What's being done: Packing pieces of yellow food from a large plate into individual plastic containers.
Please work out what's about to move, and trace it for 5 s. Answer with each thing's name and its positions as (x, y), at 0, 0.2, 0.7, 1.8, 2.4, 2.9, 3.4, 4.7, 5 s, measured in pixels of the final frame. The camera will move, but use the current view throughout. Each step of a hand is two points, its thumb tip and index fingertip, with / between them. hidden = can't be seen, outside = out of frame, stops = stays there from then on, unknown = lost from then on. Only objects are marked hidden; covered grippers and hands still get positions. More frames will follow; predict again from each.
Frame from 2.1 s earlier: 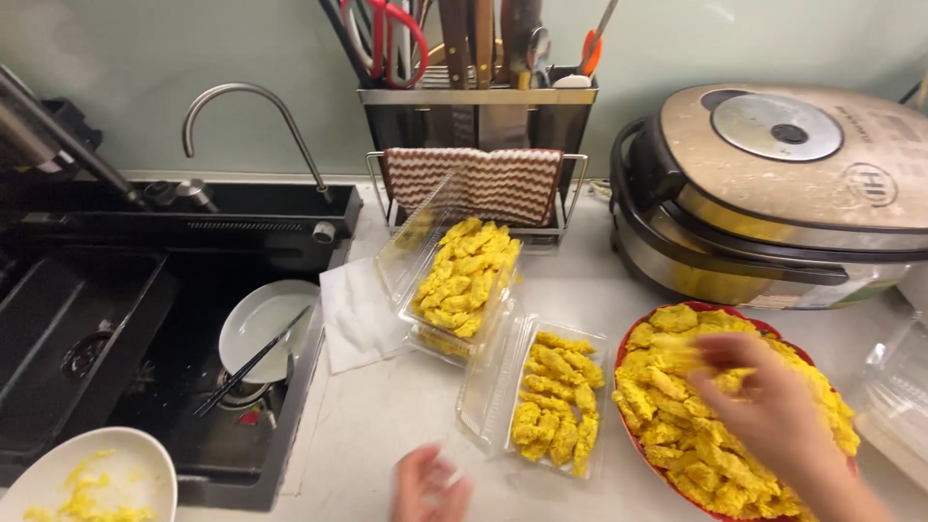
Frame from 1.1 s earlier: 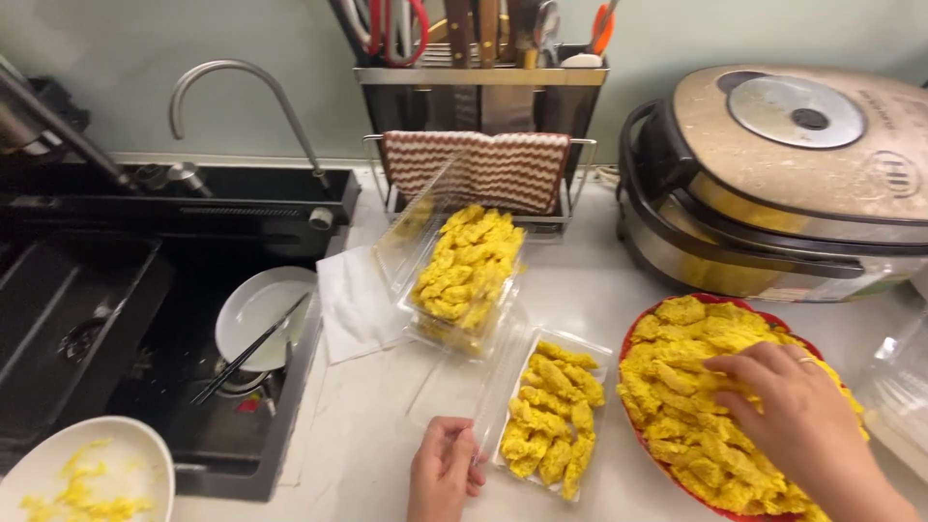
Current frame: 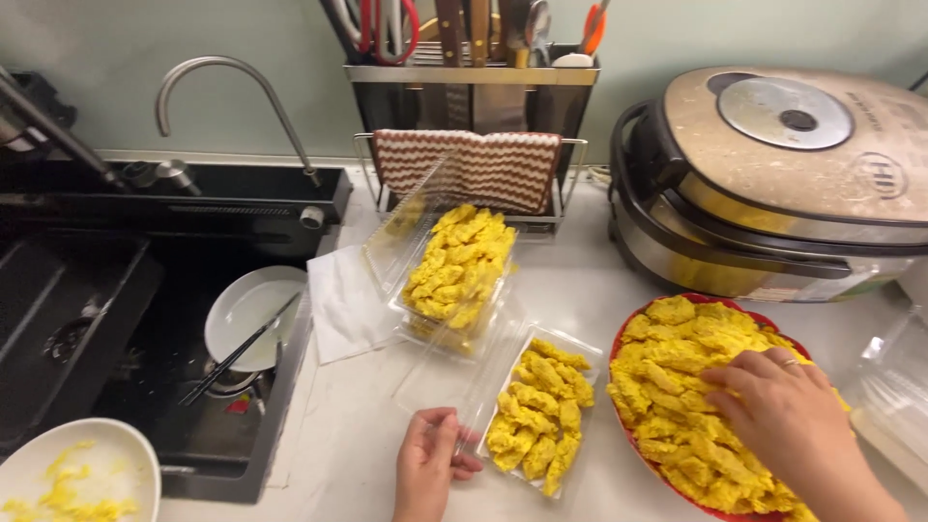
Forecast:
clear plastic clamshell container: (522, 409) (522, 407) (521, 408) (516, 404) (520, 407) (505, 398) (520, 408) stops
yellow food piece: (713, 387) (686, 366) (555, 460) hidden hidden hidden hidden hidden hidden
yellow food piece: hidden hidden hidden hidden (732, 363) (511, 416) hidden hidden hidden
right hand: (710, 396)/(707, 380) (691, 375)/(686, 360) (566, 471)/(555, 447) (534, 452)/(534, 445) (725, 376)/(727, 352) (507, 423)/(502, 408) (700, 407)/(694, 374) (622, 416)/(609, 392) (668, 372)/(663, 338)

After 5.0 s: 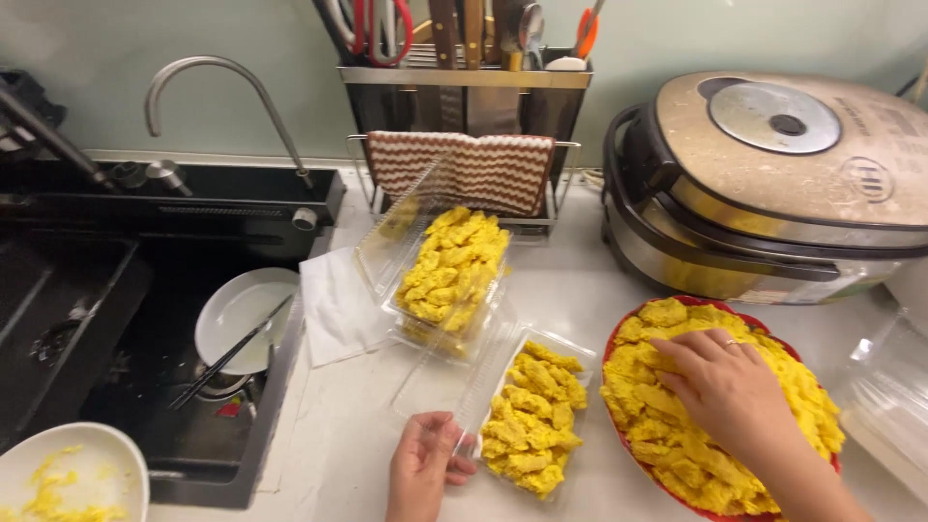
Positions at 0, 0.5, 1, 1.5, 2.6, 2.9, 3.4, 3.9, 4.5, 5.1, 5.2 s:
yellow food piece: (657, 360) (554, 339) (545, 351) hidden hidden hidden hidden hidden hidden hidden hidden
yellow food piece: hidden hidden hidden hidden (715, 339) (719, 342) (538, 363) (529, 352) hidden hidden hidden
yellow food piece: hidden hidden hidden hidden hidden hidden hidden hidden (710, 329) (628, 346) (571, 362)
right hand: (665, 377)/(659, 343) (552, 345)/(547, 330) (631, 352)/(621, 322) (714, 353)/(714, 338) (715, 349)/(707, 328) (712, 350)/(713, 331) (538, 374)/(531, 361) (577, 367)/(517, 351) (710, 339)/(701, 320) (619, 355)/(615, 340) (575, 368)/(565, 347)

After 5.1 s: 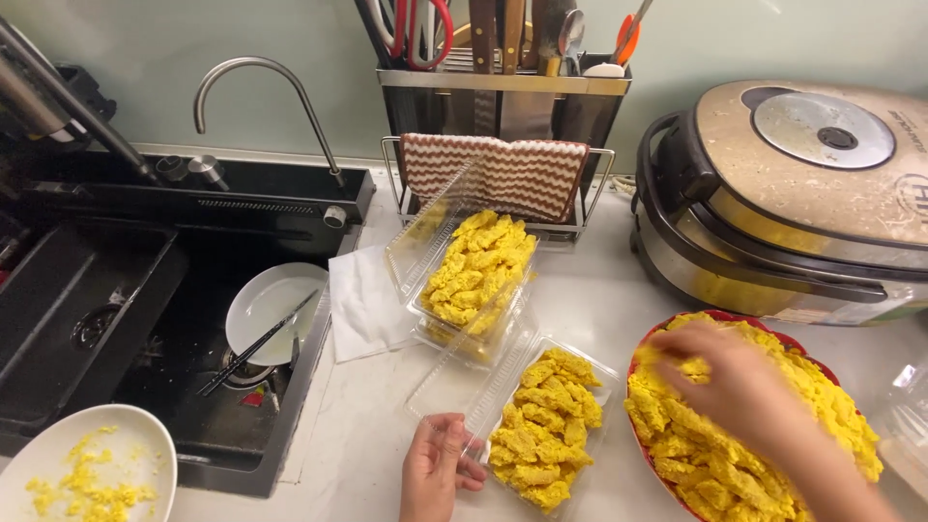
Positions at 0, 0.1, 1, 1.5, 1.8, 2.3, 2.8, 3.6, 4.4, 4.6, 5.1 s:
yellow food piece: (660, 360) (599, 373) hidden hidden hidden hidden hidden hidden hidden hidden hidden
yellow food piece: hidden hidden (693, 333) (580, 425) (580, 420) hidden hidden hidden hidden hidden hidden
yellow food piece: hidden hidden hidden hidden hidden (696, 361) (667, 352) hidden hidden hidden hidden
yellow food piece: hidden hidden hidden hidden hidden hidden hidden hidden (715, 373) (671, 361) (594, 369)
right hand: (650, 369)/(646, 353) (603, 379)/(593, 357) (696, 339)/(695, 323) (575, 432)/(581, 424) (597, 425)/(585, 410) (698, 376)/(690, 351) (675, 367)/(668, 349) (721, 416)/(710, 385) (722, 388)/(708, 365) (684, 384)/(674, 354) (603, 383)/(587, 355)

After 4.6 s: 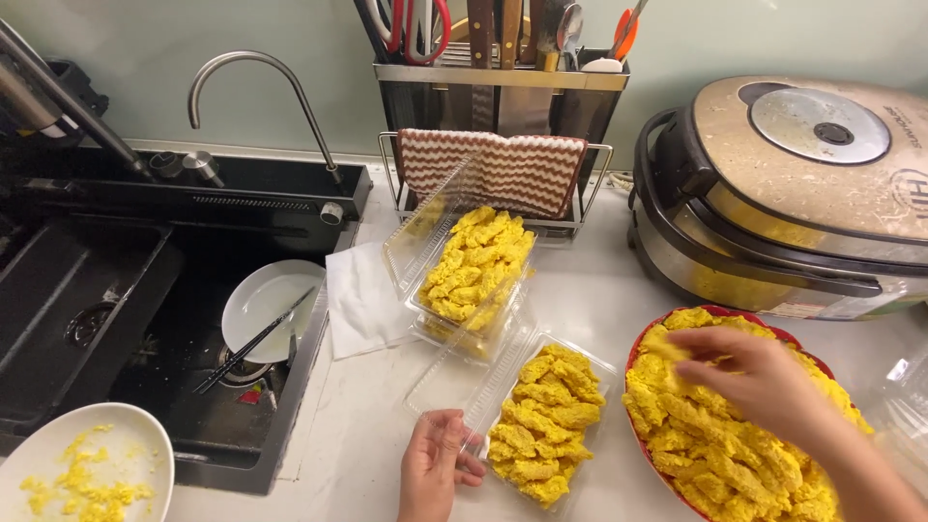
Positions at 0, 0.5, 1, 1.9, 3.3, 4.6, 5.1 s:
clear plastic clamshell container: (528, 415) (527, 413) (530, 412) (533, 397) (537, 390) (524, 415) (514, 410)
yellow food piece: (664, 348) (589, 358) (587, 381) hidden hidden hidden hidden
yellow food piece: hidden hidden hidden hidden hidden (590, 374) (531, 394)
left hand: (457, 419)/(464, 418) (457, 420)/(462, 419) (456, 417)/(463, 418) (463, 422)/(459, 416) (486, 450)/(468, 418) (465, 425)/(476, 422) (460, 427)/(471, 421)
right hand: (678, 370)/(667, 342) (598, 372)/(583, 345) (642, 366)/(638, 344) (507, 452)/(498, 435) (488, 455)/(505, 447) (584, 378)/(600, 386) (522, 405)/(527, 390)

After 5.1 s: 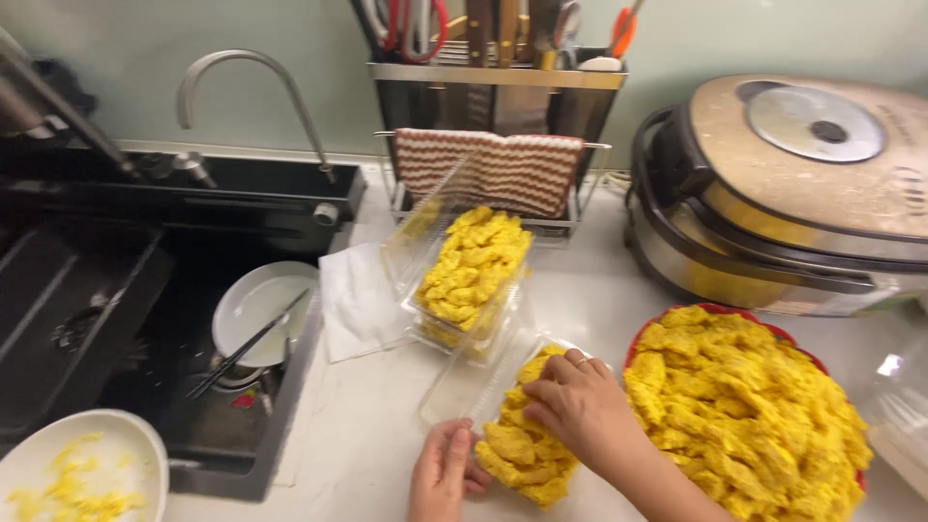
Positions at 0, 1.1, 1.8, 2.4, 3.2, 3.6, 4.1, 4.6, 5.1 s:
clear plastic clamshell container: (515, 413) (519, 429) (514, 421) (520, 433) (521, 426) (520, 425) (522, 431) stops
yellow food piece: hidden (645, 357) (550, 391) hidden hidden hidden hidden hidden hidden
yellow food piece: hidden hidden hidden (729, 375) (574, 448) hidden hidden hidden hidden
yellow food piece: hidden hidden hidden hidden hidden hidden (789, 459) (745, 432) (558, 485)
left hand: (461, 432)/(472, 425) (445, 441)/(460, 437) (441, 437)/(459, 435) (448, 443)/(462, 441) (446, 438)/(462, 436) (440, 441)/(458, 438) (445, 446)/(460, 441) stops
right hand: (523, 409)/(528, 394) (652, 378)/(642, 356) (560, 400)/(549, 385) (731, 383)/(724, 361) (579, 452)/(581, 440) (627, 445)/(621, 419) (773, 472)/(797, 454) (759, 458)/(750, 429) (556, 519)/(549, 493)

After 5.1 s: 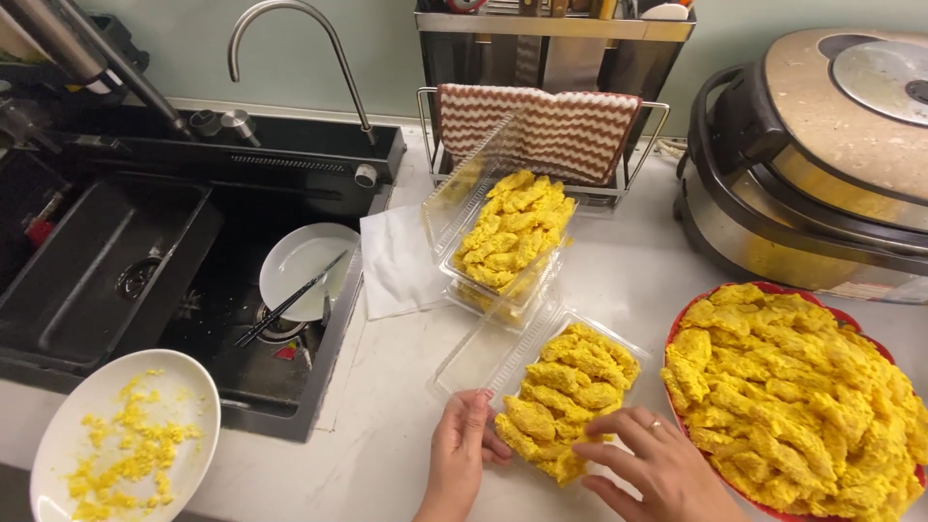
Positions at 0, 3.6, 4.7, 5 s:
clear plastic clamshell container: (550, 393) (620, 269) stops
clear plastic clamshell container: hidden hidden (642, 521) (614, 500)
left hand: (481, 399)/(493, 400) (556, 393)/(595, 383) (532, 459)/(480, 438) (572, 510)/(572, 490)

